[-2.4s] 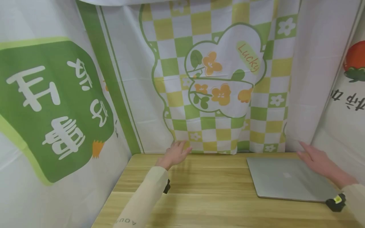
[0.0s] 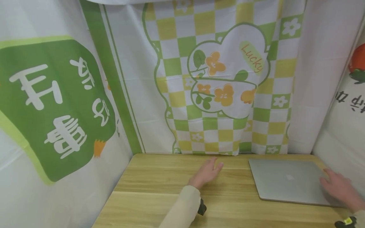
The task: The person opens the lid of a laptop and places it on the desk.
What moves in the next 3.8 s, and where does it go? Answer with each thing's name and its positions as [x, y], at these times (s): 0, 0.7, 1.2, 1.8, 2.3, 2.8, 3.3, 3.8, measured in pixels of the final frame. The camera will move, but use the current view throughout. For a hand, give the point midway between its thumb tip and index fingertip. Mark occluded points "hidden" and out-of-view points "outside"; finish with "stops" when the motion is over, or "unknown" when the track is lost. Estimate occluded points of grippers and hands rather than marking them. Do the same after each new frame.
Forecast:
left hand: [214, 159] [223, 163] [229, 166] [234, 169] [240, 172] [244, 174] [246, 176] [250, 177]
right hand: [316, 172] [321, 176] [321, 177] [323, 180] [324, 181] [322, 186] stops

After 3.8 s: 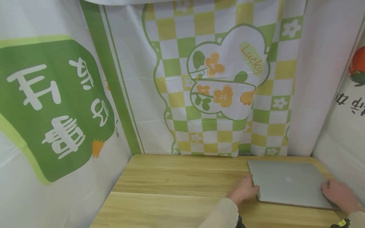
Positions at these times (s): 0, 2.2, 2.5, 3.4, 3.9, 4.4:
silver laptop: [289, 182] [287, 184] [285, 184] [284, 185] [282, 185] [279, 186]
left hand: [249, 179] [247, 189] [246, 190] [244, 191] [242, 191] [240, 191]
right hand: [319, 188] [314, 189] [312, 189] [311, 188] [309, 189] [306, 190]

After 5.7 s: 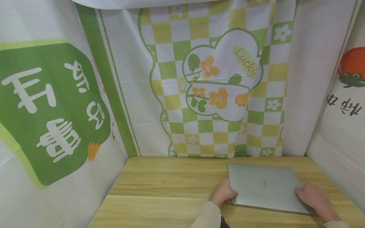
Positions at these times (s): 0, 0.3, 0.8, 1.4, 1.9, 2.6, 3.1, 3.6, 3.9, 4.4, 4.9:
silver laptop: [267, 187] [266, 187] [264, 188] [261, 189] [259, 190] [256, 190] [253, 191] [251, 192] [249, 192] [247, 192] [244, 193]
left hand: [226, 191] [225, 191] [223, 192] [221, 193] [219, 194] [217, 195] [215, 196] [212, 196] [210, 197] [208, 197] [206, 198]
right hand: [291, 190] [291, 190] [288, 190] [286, 191] [284, 191] [281, 191] [279, 191] [276, 190] [274, 188] [272, 188] [269, 188]

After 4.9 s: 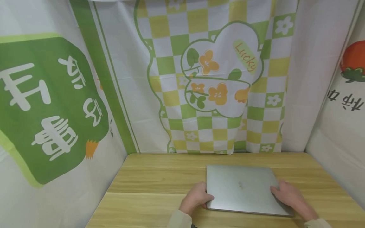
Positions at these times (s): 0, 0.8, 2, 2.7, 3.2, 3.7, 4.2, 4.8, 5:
silver laptop: [244, 189] [239, 189] [235, 191] [232, 192] [229, 193] [227, 193] [226, 194] [224, 194] [223, 195]
left hand: [205, 195] [201, 197] [196, 198] [194, 199] [192, 200] [189, 201] [187, 201] stops
right hand: [268, 184] [264, 183] [259, 185] [256, 185] [254, 185] [252, 185] [250, 187] stops

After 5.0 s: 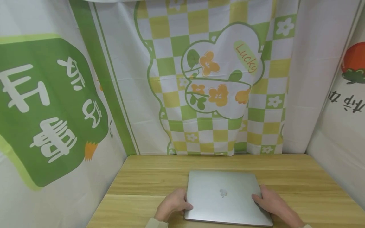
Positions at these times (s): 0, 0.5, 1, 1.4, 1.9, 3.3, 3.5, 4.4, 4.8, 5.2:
left hand: [185, 204] [183, 205] [182, 206] [182, 207] [182, 208] [181, 211] [181, 212] [184, 203] stops
right hand: [248, 188] [247, 189] [246, 189] [246, 190] [247, 192] [248, 197] [246, 197] [229, 203] [223, 211] [216, 214]

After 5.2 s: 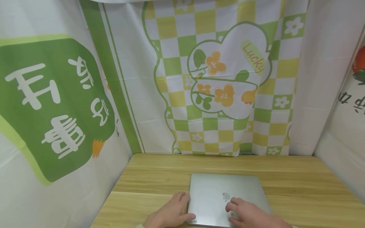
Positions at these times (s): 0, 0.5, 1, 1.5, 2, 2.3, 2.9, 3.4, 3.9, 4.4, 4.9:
right hand: [221, 215] [218, 218] [216, 222] [211, 226] [206, 226] [206, 226] [207, 227] [207, 227] outside [206, 227] [210, 226]

